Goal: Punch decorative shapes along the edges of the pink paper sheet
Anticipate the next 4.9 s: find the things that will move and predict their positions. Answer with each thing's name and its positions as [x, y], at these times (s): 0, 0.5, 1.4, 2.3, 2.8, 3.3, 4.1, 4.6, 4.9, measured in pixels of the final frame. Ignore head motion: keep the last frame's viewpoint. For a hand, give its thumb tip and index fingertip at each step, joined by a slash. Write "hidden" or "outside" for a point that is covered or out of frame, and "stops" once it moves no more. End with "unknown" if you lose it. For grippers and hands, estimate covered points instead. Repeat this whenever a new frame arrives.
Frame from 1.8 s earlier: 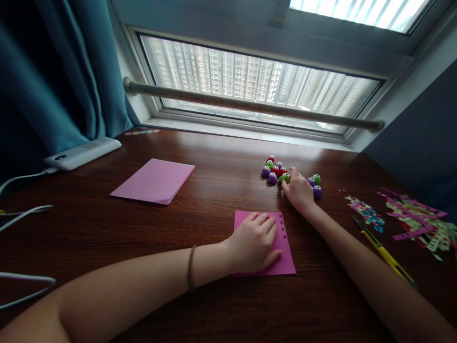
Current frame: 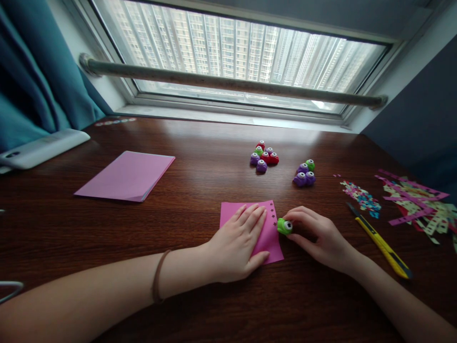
green monster paper punch: [285, 227] [280, 234] [279, 235] [279, 238] [280, 239] [280, 237] [302, 200] [296, 194] [296, 194]
right hand: [292, 235]/[285, 224] [290, 242]/[279, 227] [291, 244]/[275, 231] [286, 249]/[278, 241] [288, 248]/[277, 238] [288, 246]/[276, 233] [304, 205]/[302, 192] [293, 237]/[283, 237] [292, 238]/[283, 237]

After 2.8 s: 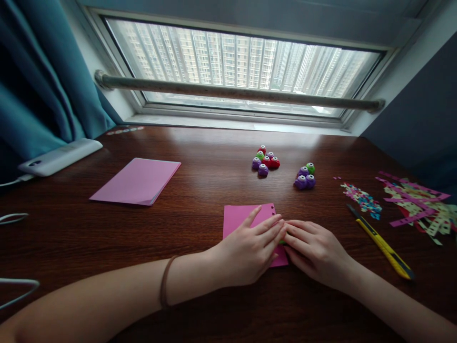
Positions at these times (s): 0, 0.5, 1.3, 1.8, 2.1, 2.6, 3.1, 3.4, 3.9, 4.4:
green monster paper punch: [282, 240] [282, 238] [303, 202] [297, 197] stops
tiny pink paper cutout: hidden hidden [282, 234] [281, 234] [284, 235] [284, 233] [303, 210] [347, 184] hidden hidden
left hand: [278, 255]/[291, 232] [276, 256]/[287, 224] [274, 258]/[277, 215] [268, 256]/[277, 216] unknown
right hand: [290, 248]/[279, 239] [290, 246]/[278, 234] [306, 208]/[303, 194] [294, 238]/[285, 238] [294, 239]/[285, 238] [287, 232]/[287, 236] [307, 209]/[307, 210] [352, 187]/[348, 185] [349, 188]/[346, 182] [309, 212]/[297, 202]

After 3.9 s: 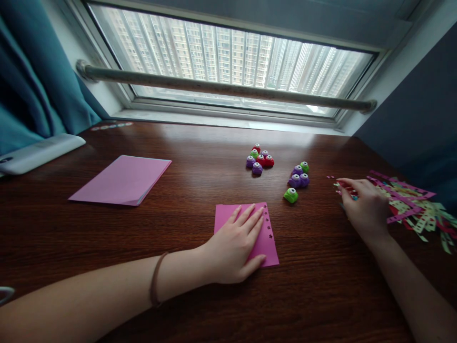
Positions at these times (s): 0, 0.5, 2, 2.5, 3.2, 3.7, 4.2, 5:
red monster paper punch: [268, 162] [268, 162] [268, 162] [268, 162] [273, 168] [281, 232] [280, 240] [274, 246]
right hand: [341, 187]/[339, 181] [302, 211]/[291, 201] unknown

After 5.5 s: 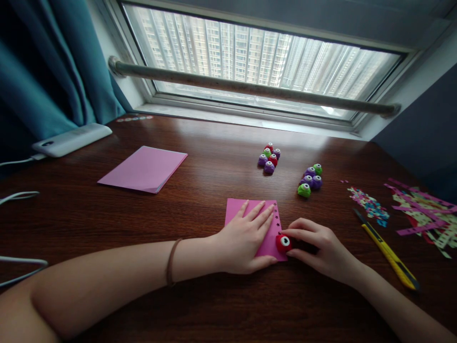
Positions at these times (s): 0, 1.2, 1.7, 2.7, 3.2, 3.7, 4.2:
red monster paper punch: [283, 243] [281, 243] [286, 245] [284, 253] [285, 252] [283, 245] [291, 235]
right hand: [291, 252]/[281, 237] [296, 266]/[282, 242] [296, 257]/[292, 254] [295, 253]/[289, 255] [294, 255]/[288, 256] [295, 256]/[285, 241] [296, 245]/[291, 235]

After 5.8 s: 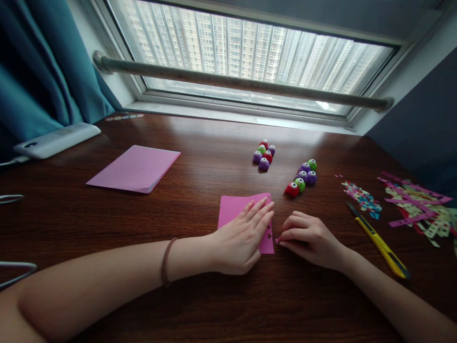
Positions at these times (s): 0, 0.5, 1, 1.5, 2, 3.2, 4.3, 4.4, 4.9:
purple monster paper punch: [264, 165] [264, 165] [264, 165] [264, 165] [264, 165] [264, 165] [284, 207] [286, 215] [287, 230]
tiny pink paper cutout: [277, 241] [281, 241] [346, 175] hidden hidden hidden hidden hidden hidden
right hand: [284, 245]/[281, 244] [283, 240]/[284, 241] [348, 176]/[351, 171] [366, 173]/[367, 169] [365, 173]/[366, 167] [272, 157]/[276, 163] [281, 216]/[281, 203] [287, 228]/[284, 209] [289, 240]/[284, 228]

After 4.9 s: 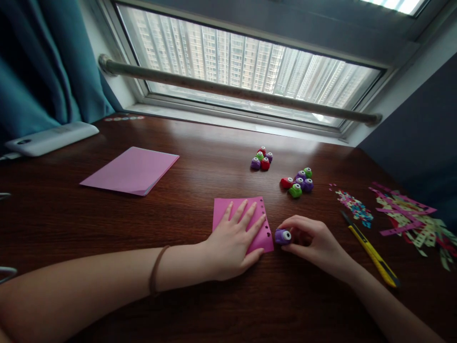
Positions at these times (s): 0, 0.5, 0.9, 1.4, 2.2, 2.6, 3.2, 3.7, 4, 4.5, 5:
purple monster paper punch: [283, 237] [279, 238] [279, 239] [278, 244] [273, 247] [273, 247] [277, 249] [275, 251] hidden hidden hidden
right hand: [285, 247]/[280, 235] [281, 248]/[276, 234] [280, 251]/[275, 235] [279, 259]/[274, 240] [277, 260]/[271, 238] [276, 259]/[270, 237] [279, 233]/[277, 210] [274, 239]/[272, 214] [274, 239]/[272, 215] [274, 239]/[271, 218] [275, 239]/[269, 220]

